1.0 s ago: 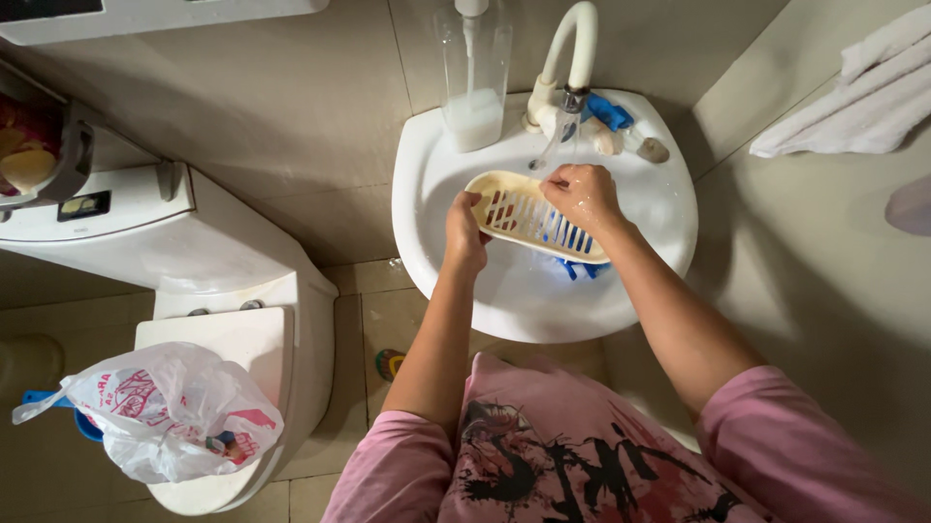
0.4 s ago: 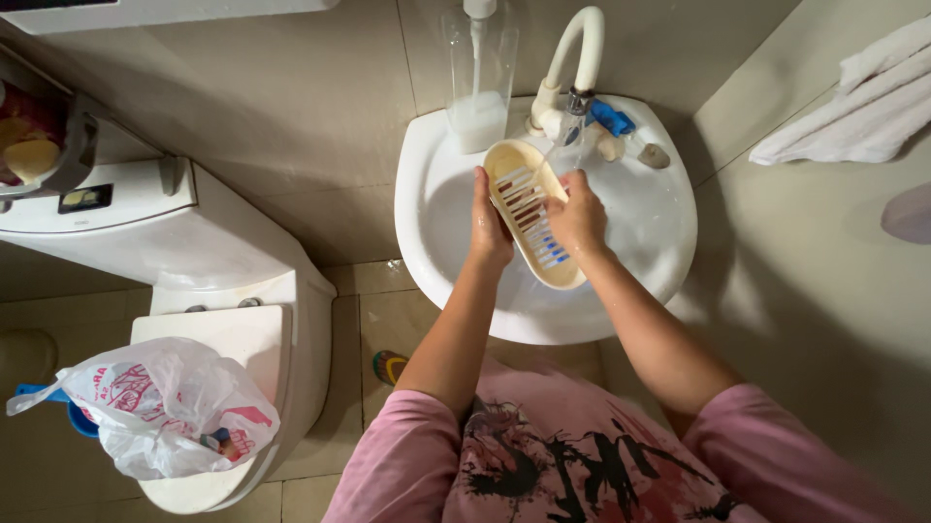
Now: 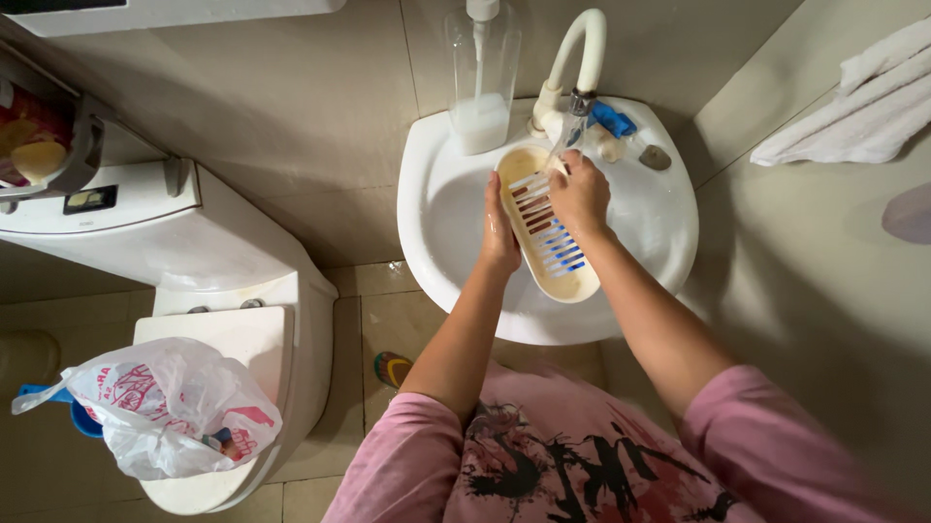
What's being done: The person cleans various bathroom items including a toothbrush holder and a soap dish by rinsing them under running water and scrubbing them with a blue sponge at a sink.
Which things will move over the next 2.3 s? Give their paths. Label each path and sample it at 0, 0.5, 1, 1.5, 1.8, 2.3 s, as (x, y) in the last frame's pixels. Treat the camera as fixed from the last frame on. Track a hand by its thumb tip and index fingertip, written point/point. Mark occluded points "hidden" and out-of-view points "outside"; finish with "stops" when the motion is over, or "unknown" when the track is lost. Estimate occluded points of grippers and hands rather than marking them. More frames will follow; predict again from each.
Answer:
cream slotted oval soap dish: (548, 225) (546, 221) (549, 223) (553, 226) (552, 228) (532, 235)
left hand: (490, 177)/(530, 174) (489, 177)/(530, 173) (494, 176)/(537, 175) (500, 175)/(540, 175) (510, 174)/(542, 175) (491, 181)/(522, 180)
right hand: (554, 170)/(562, 159) (549, 162)/(550, 148) (553, 163)/(558, 164) (563, 166)/(563, 149) (548, 155)/(557, 140) (533, 168)/(544, 164)

